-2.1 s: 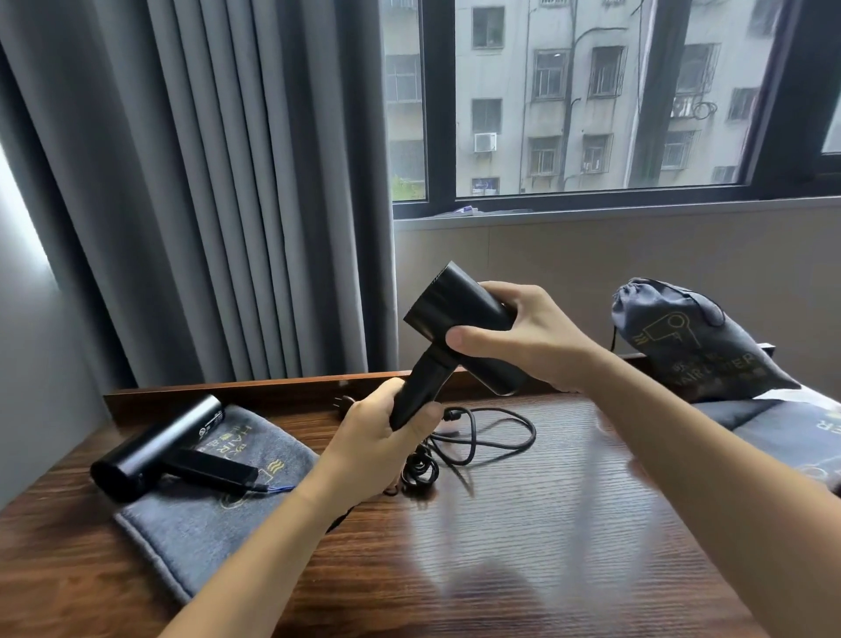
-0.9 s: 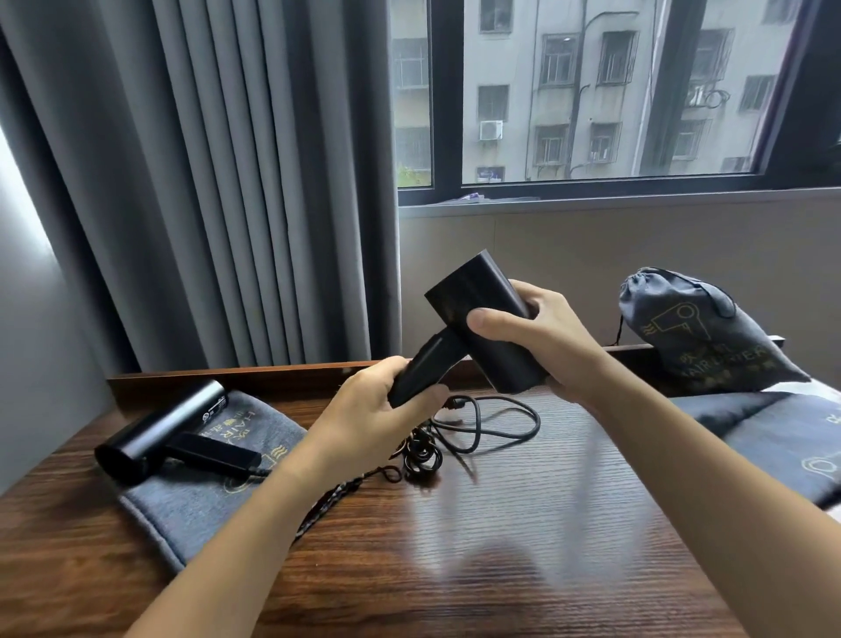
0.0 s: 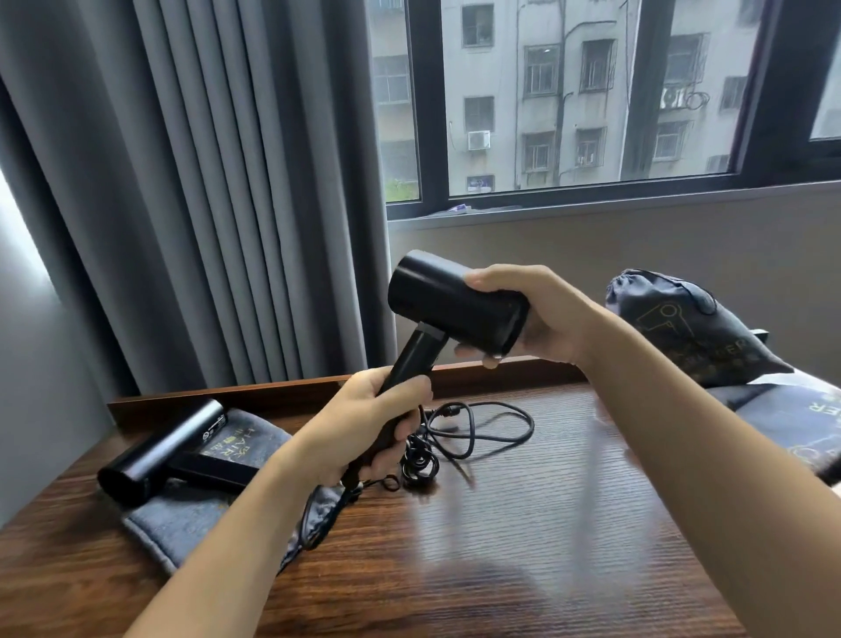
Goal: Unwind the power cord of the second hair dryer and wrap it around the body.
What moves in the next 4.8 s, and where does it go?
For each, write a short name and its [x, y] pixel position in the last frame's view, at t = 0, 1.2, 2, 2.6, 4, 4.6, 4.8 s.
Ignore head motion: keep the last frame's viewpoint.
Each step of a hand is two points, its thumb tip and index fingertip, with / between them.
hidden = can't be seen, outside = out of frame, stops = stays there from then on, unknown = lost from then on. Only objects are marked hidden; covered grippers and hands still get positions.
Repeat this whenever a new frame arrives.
black folding hair dryer with cord: [447, 310] [446, 330] [429, 355] [403, 374] [436, 393] [451, 423] [419, 389]
left hand: [431, 384]/[424, 402] [412, 354]/[412, 366] [416, 355]/[413, 348] [398, 384]/[396, 375] [424, 377]/[416, 393] [425, 395]/[431, 387] [388, 370]/[397, 373]
right hand: [459, 283]/[444, 301] [433, 325]/[438, 306] [443, 347]/[441, 319] [440, 389]/[408, 399] [432, 344]/[454, 328] [443, 337]/[451, 341] [449, 372]/[453, 378]

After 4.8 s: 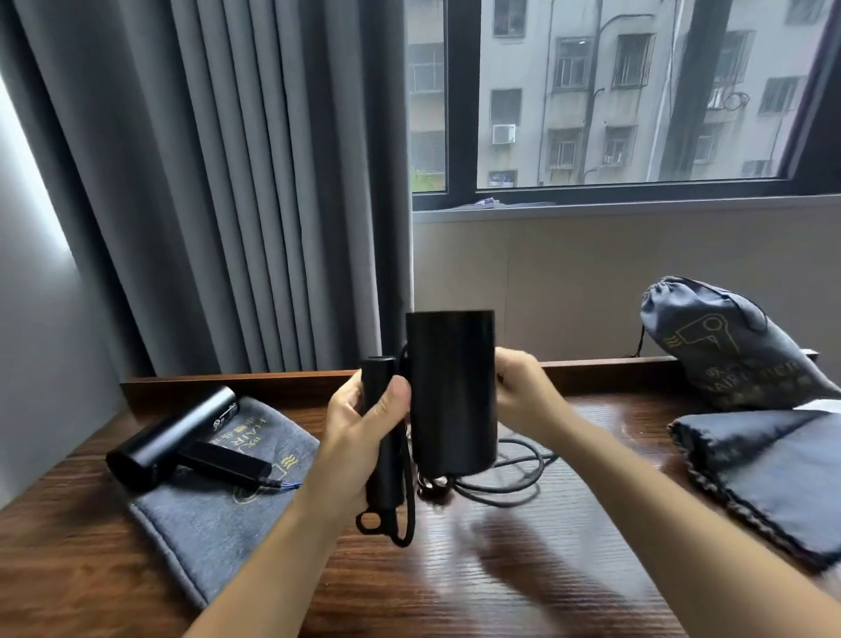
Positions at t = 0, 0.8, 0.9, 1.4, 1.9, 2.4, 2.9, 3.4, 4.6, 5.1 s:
black folding hair dryer with cord: [443, 395] [377, 364] [377, 362] [436, 424] [432, 428] [338, 338] [267, 211] [446, 400] [396, 224] [476, 439]
left hand: [415, 375]/[422, 376] [351, 351]/[356, 349] [354, 350]/[357, 349] [419, 399]/[422, 386] [404, 396]/[418, 391] [300, 326]/[322, 330] [220, 175]/[218, 214] [433, 364]/[408, 372] [358, 194]/[361, 207] [479, 377]/[448, 374]
right hand: [473, 376]/[477, 384] [442, 524]/[434, 517] [456, 538]/[436, 532] [462, 299]/[478, 298] [466, 354]/[462, 368] [409, 463]/[394, 457] [439, 450]/[431, 452] [464, 305]/[485, 294] [450, 422]/[437, 418] [469, 413]/[471, 397]

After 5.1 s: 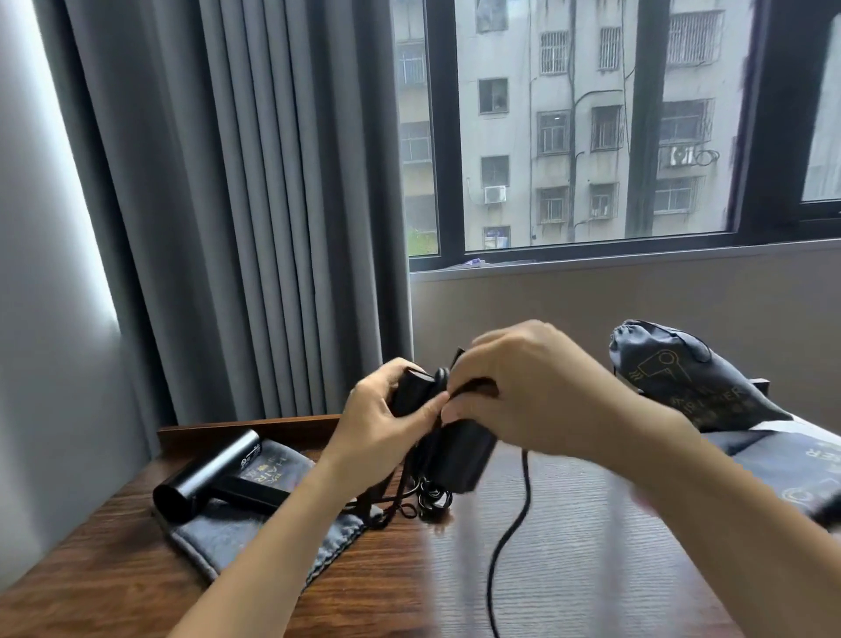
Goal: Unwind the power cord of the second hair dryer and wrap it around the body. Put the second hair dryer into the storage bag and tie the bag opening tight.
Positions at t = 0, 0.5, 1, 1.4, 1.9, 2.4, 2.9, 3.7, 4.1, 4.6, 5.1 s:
black folding hair dryer with cord: [453, 438] [490, 484] [480, 432] [412, 356] [395, 361] [472, 453] [482, 478] [446, 407] [463, 405] [470, 426] [523, 433]
left hand: [456, 397]/[435, 397] [469, 418]/[489, 434] [467, 416]/[452, 407] [404, 342]/[386, 354] [383, 343]/[370, 360] [463, 418]/[446, 425] [465, 439]/[469, 436] [434, 390]/[414, 407] [455, 411]/[403, 380] [455, 406]/[443, 394] [495, 413]/[497, 414]
right hand: [443, 411]/[447, 406] [475, 376]/[485, 361] [485, 398]/[477, 392] [472, 465]/[442, 419] [440, 468]/[456, 491] [471, 389]/[521, 365] [481, 389]/[483, 395] [428, 495]/[407, 478] [465, 438]/[425, 435] [437, 479]/[451, 437] [486, 499]/[528, 444]

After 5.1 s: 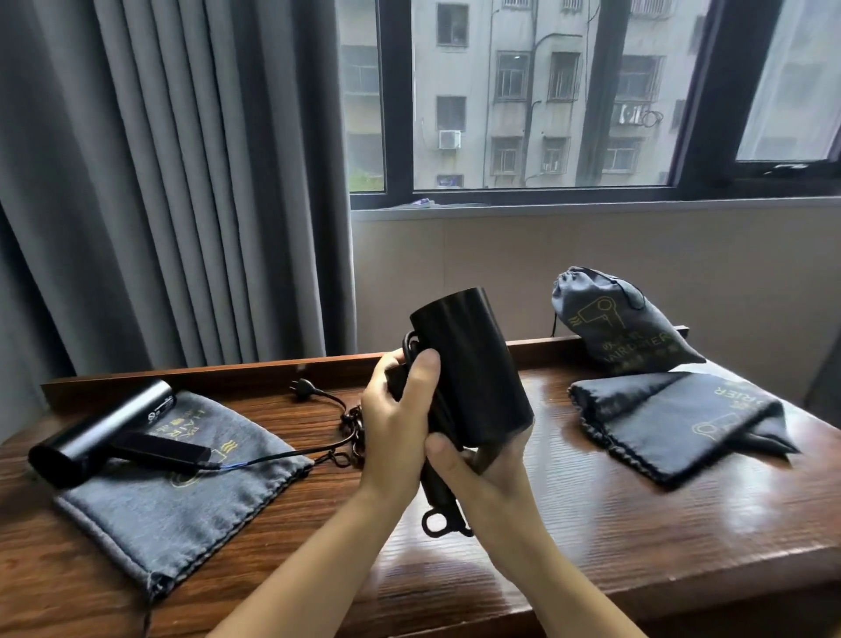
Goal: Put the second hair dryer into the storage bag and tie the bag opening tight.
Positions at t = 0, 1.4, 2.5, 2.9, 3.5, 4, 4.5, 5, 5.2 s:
black folding hair dryer with cord: [464, 376] [767, 383] [568, 348] [602, 339] [541, 354] [583, 337] [603, 363] [578, 426] [571, 446]
gray drawstring storage bag: [681, 421] [638, 414] [463, 433] [459, 420] [490, 499] [522, 517] [509, 464] [504, 505] [491, 503]
left hand: [435, 355]/[437, 357] [585, 397]/[602, 398] [386, 371]/[433, 364] [411, 368]/[453, 345] [462, 457]/[500, 457] [490, 452]/[550, 441] [457, 460]/[492, 397] [475, 445]/[500, 411] [479, 446]/[501, 358]
right hand: [420, 447]/[469, 388] [755, 413]/[790, 403] [551, 403]/[607, 343] [622, 409]/[602, 339] [545, 404]/[527, 363] [602, 376]/[550, 343] [611, 430]/[646, 339] [584, 504]/[608, 399] [600, 530]/[605, 409]

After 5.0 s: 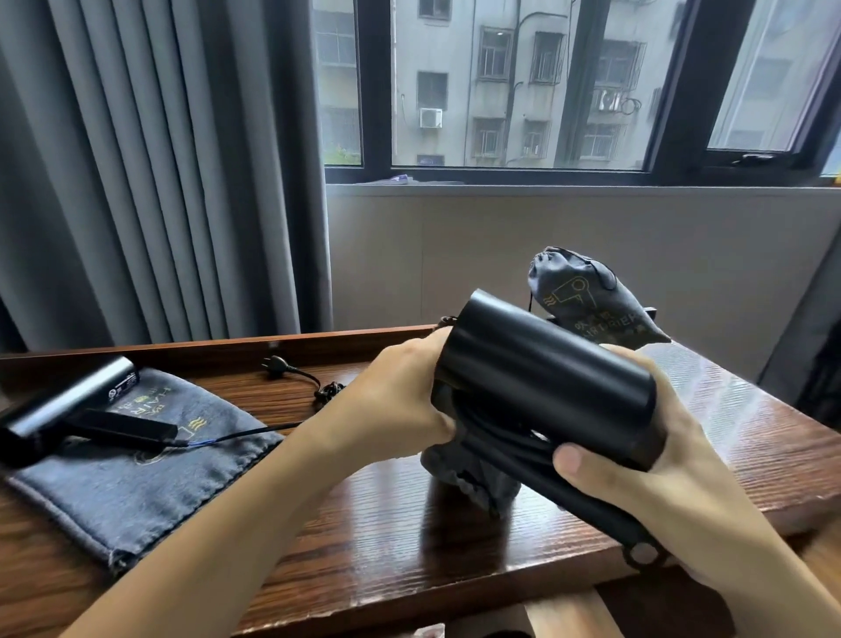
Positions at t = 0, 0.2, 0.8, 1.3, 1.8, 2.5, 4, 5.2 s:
black folding hair dryer with cord: [544, 395] [537, 415] [527, 460] [554, 433] [547, 429] [542, 430] [426, 472] [418, 470]
gray drawstring storage bag: [470, 474] [458, 472] [491, 377] [452, 381] [453, 369] [463, 388] [443, 399] [447, 374]
left hand: [445, 418]/[470, 383] [449, 418]/[473, 333] [430, 429]/[494, 342] [475, 457]/[488, 357] [477, 405]/[443, 381] [489, 445]/[486, 437] [401, 433]/[453, 448] [392, 414]/[384, 418]
right hand: [548, 470]/[574, 367] [562, 494]/[571, 378] [537, 544]/[549, 404] [544, 483]/[581, 412] [570, 467]/[536, 426] [532, 462]/[551, 408] [484, 412]/[475, 392] [414, 401]/[425, 422]

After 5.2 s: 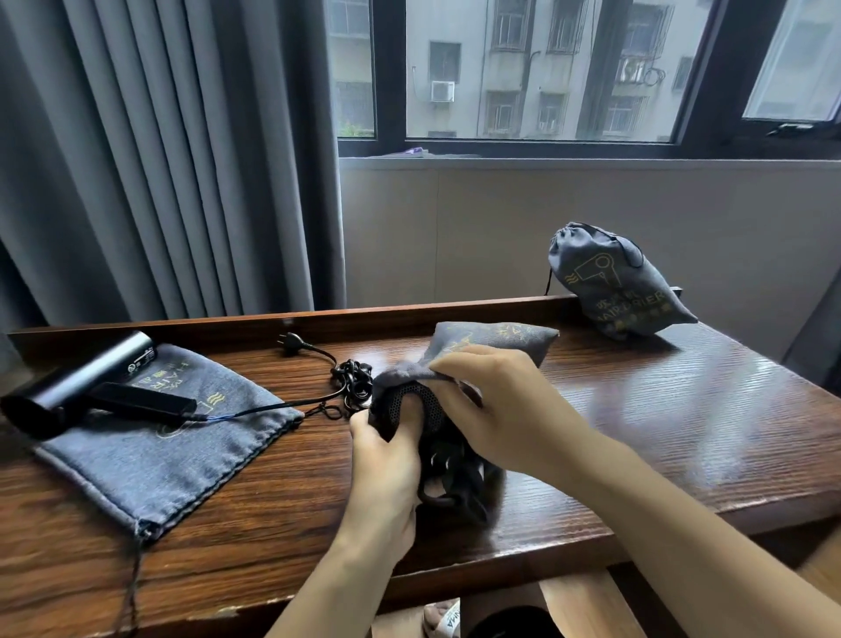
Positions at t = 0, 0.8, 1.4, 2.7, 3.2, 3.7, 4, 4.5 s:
black folding hair dryer with cord: [440, 447] [449, 463] [463, 274] hidden [446, 274] [433, 262] [435, 262] hidden
gray drawstring storage bag: [470, 350] [468, 393] [456, 359] [420, 337] [424, 355] [416, 348] [416, 348] [410, 329]
left hand: [413, 390]/[403, 395] [397, 413]/[394, 421] [393, 277]/[403, 292] [359, 208]/[367, 186] [360, 260]/[365, 264] [342, 248]/[371, 242] [351, 246]/[389, 228] [283, 121]/[307, 151]
right hand: [437, 377]/[448, 399] [501, 497]/[515, 449] [530, 263]/[527, 273] [505, 235]/[470, 238] [505, 290]/[503, 301] [490, 303]/[479, 318] [470, 290]/[464, 287] [540, 120]/[544, 103]

